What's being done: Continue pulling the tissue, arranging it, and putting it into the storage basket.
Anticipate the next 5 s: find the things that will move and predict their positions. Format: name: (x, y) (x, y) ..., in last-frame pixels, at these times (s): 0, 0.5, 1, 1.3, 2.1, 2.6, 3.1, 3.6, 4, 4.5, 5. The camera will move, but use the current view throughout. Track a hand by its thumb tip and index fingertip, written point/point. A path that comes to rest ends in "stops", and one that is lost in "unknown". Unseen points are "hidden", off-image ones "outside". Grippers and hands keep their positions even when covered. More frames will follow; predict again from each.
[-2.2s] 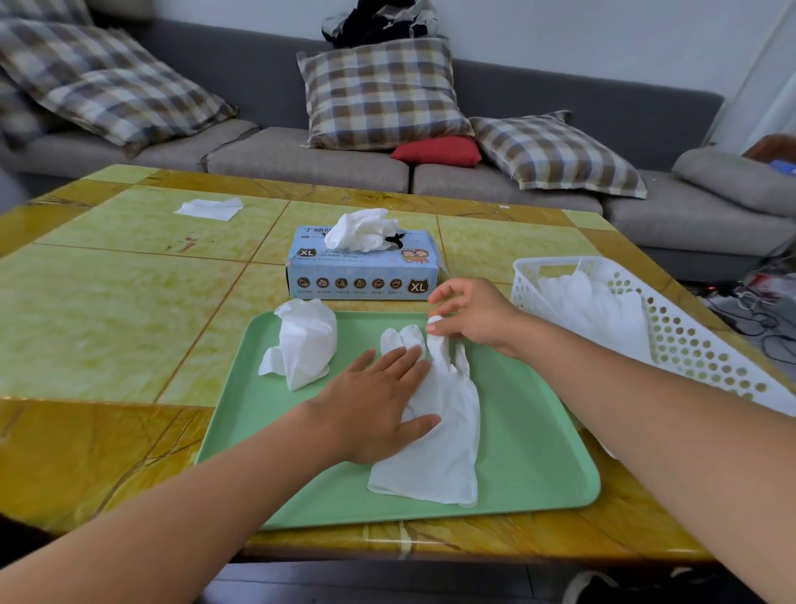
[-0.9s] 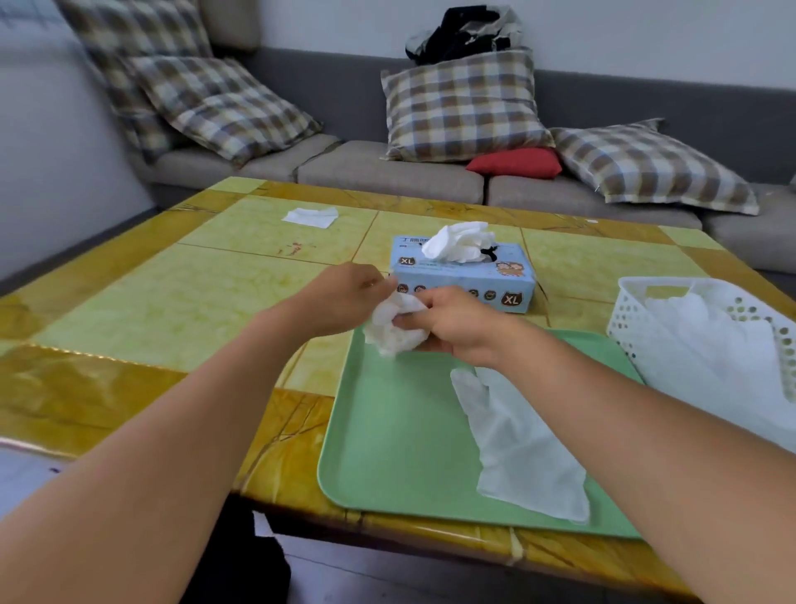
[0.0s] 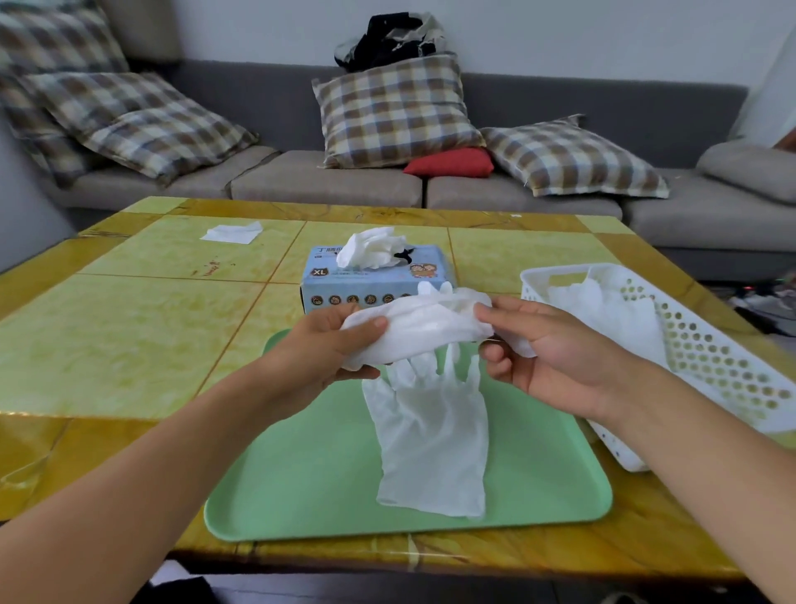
white disposable glove: (423, 326) (389, 324) (395, 362) (443, 347) (433, 337) (424, 343) (457, 356) (432, 334) (433, 324) (433, 373) (429, 411)
left hand: (386, 323)/(395, 325) (358, 262)/(387, 289) (404, 319)/(386, 296) (414, 302)/(417, 292) (421, 304)/(410, 266) (416, 282)/(404, 258) (436, 308)/(451, 312) (430, 268)/(448, 283) (422, 275)/(424, 287) (397, 391)/(409, 383) (379, 440)/(390, 441)
right hand: (473, 318)/(457, 314) (461, 343)/(467, 331) (413, 350)/(406, 331) (441, 339)/(445, 323) (476, 275)/(449, 297) (462, 285)/(434, 284) (475, 276)/(444, 289) (474, 281)/(449, 280) (457, 272)/(444, 278) (470, 394)/(456, 405) (470, 460)/(469, 475)

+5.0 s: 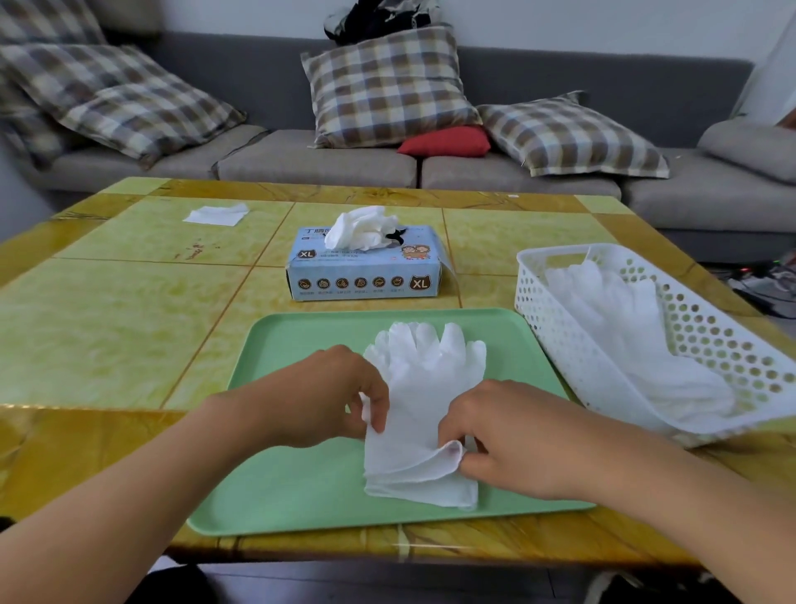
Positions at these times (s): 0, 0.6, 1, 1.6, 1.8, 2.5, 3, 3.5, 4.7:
white disposable glove: (429, 493) (417, 499) (408, 406) (419, 307) (518, 169) (791, 43) (755, 132) (758, 78) (753, 319)
white disposable glove: (420, 399) (418, 405) (409, 386) (413, 301) (480, 217) (668, 128) (669, 179) (699, 108) (654, 357)
left hand: (369, 429)/(379, 431) (375, 463)/(378, 442) (407, 453)/(407, 404) (433, 215)/(423, 220) (490, 90)/(481, 120) (671, 22)/(682, 38) (665, 101)/(669, 123) (695, 37)/(682, 72) (646, 337)/(609, 324)
right hand: (463, 450)/(462, 465) (462, 481)/(442, 463) (441, 386)/(439, 393) (487, 230)/(460, 225) (563, 122)/(541, 129) (715, 60)/(671, 74) (725, 129)/(686, 141) (731, 76)/(703, 74) (619, 324)/(601, 244)

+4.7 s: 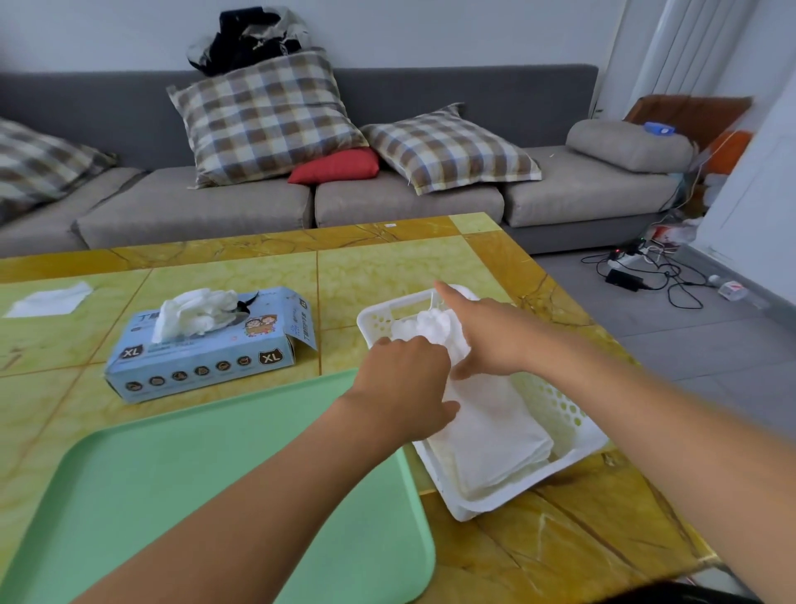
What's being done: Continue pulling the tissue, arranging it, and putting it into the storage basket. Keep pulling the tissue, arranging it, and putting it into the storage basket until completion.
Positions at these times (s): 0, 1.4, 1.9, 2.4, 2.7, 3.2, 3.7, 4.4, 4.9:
white disposable glove: (483, 417) (477, 398) (479, 400) (464, 408) (486, 412) hidden hidden hidden hidden
white disposable glove: (479, 408) (475, 391) (476, 392) (461, 397) (465, 401) hidden hidden hidden hidden
blue glove box: (205, 349) (205, 349) (205, 349) (205, 349) (205, 349) (205, 349) (187, 360) (204, 361) (205, 365)
bunch of white gloves: (195, 314) (195, 314) (195, 314) (195, 314) (195, 314) (186, 317) (186, 323) (175, 323) (187, 316)
left hand: (461, 397)/(434, 385) (450, 413)/(425, 333) (444, 415)/(430, 359) (457, 443)/(431, 382) (458, 410)/(442, 352) (134, 402)/(104, 335) (140, 417)/(131, 348) (161, 380)/(131, 326) (163, 386)/(139, 337)
right hand: (453, 375)/(432, 295) (434, 319)/(433, 321) (433, 331)/(426, 315) (482, 451)/(426, 321) (471, 435)/(423, 342) (126, 320)/(203, 278) (164, 332)/(187, 322) (166, 340)/(180, 329) (182, 303)/(183, 303)

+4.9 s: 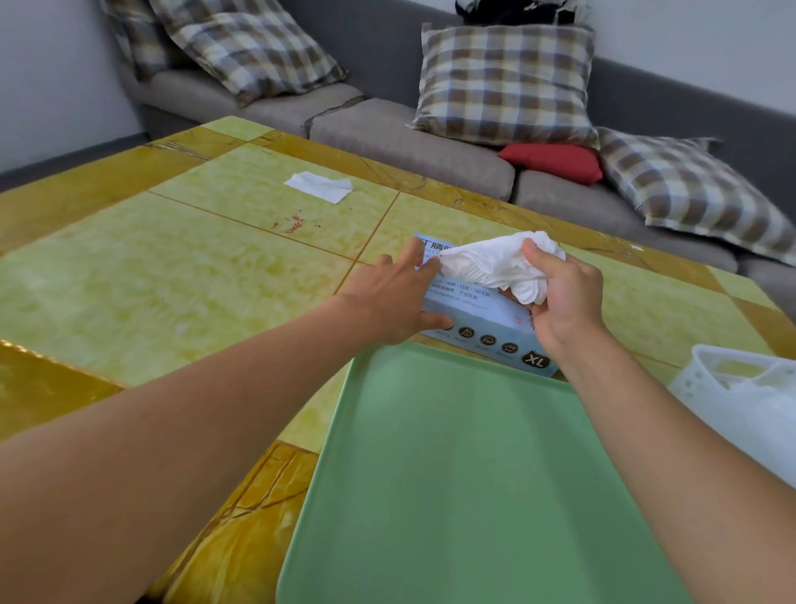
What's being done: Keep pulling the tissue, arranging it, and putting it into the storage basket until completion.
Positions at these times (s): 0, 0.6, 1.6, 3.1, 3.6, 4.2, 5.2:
blue glove box: (483, 318) (492, 315) (493, 317) (508, 304) (540, 331) (540, 331) (514, 308)
bunch of white gloves: (504, 263) (484, 248) (553, 241) outside (449, 467) (472, 447) (449, 447)
bunch of white gloves: hidden hidden hidden (552, 280) (552, 280) (552, 280) (541, 230)
left hand: (449, 320)/(433, 259) (451, 314)/(445, 258) (454, 316)/(441, 254) (465, 284)/(458, 269) (454, 323)/(474, 264) (410, 407)/(420, 399) (510, 278)/(481, 236)
right hand: (516, 248)/(519, 249) (485, 267)/(491, 261) (569, 252)/(594, 237) (749, 136)/(766, 176) (500, 536)/(460, 385) (507, 347)/(549, 288) (550, 222)/(534, 219)

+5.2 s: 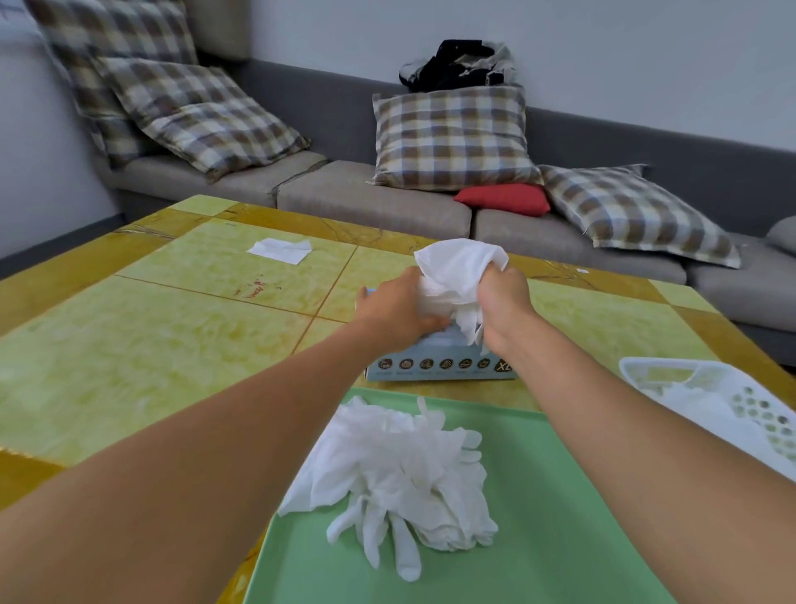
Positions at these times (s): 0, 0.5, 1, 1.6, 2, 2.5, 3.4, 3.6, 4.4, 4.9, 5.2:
blue glove box: (438, 349) (453, 348) (456, 360) stops
bunch of white gloves: (398, 476) (398, 476) (398, 476) (413, 430) (418, 480) (390, 511) outside outside (398, 513) (372, 539) (366, 482)
bunch of white gloves: (458, 276) (486, 214) (391, 436) (361, 549) (378, 532) (400, 510) outside outside (399, 485) (373, 523) (348, 483)
white disposable glove: hidden hidden hidden hidden (347, 573) (602, 463) (642, 557) outside (622, 599) outside outside
left hand: (450, 318)/(421, 283) (443, 326)/(425, 307) (411, 324)/(407, 298) (346, 563)/(395, 432) (310, 503)/(379, 429) (326, 474)/(381, 423) (567, 429)/(572, 437) (650, 357)/(663, 345) (479, 550)/(500, 448) (422, 468)/(434, 372) (303, 453)/(362, 425)
right hand: (478, 265)/(464, 264) (517, 186)/(503, 183) (432, 370)/(401, 369) (348, 540)/(345, 493) (381, 593)/(372, 566) (642, 379)/(581, 367) (627, 420)/(608, 419) (744, 373)/(733, 358) outside/(534, 518) (415, 548)/(407, 476) (348, 534)/(343, 532)

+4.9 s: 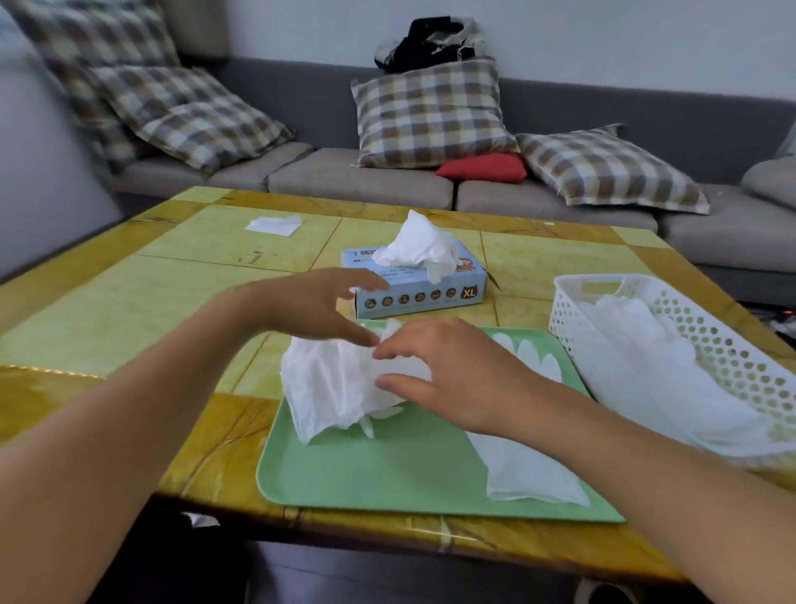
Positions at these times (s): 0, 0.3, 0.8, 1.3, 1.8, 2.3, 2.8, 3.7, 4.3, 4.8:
bunch of white gloves: (342, 384) (343, 367) (358, 367) (373, 392) stops
bunch of white gloves: (342, 374) (329, 368) (350, 367) (383, 385) stops
white disposable glove: (525, 442) (525, 442) (525, 442) (525, 442) (525, 442) (525, 442) (525, 442) (525, 442) (581, 486) (635, 387)
white disposable glove: hidden (312, 407) (321, 420) (519, 376) (525, 367) (524, 377) (531, 294) (521, 398) (519, 413) (554, 376)
left hand: (380, 346)/(390, 285) (296, 355)/(341, 336) (337, 366)/(342, 345) (352, 347)/(369, 292) (513, 304)/(512, 318) (518, 336)/(525, 341) (492, 311)/(512, 294) (524, 467)/(492, 443) (515, 504)/(506, 473) (586, 372)/(542, 361)
right hand: (370, 382)/(367, 348) (334, 409)/(332, 412) (356, 435)/(340, 433) (551, 303)/(509, 307) (545, 318)/(517, 314) (552, 319)/(524, 321) (554, 313)/(547, 303) (581, 464)/(582, 468) (546, 504)/(543, 475) (598, 367)/(550, 380)

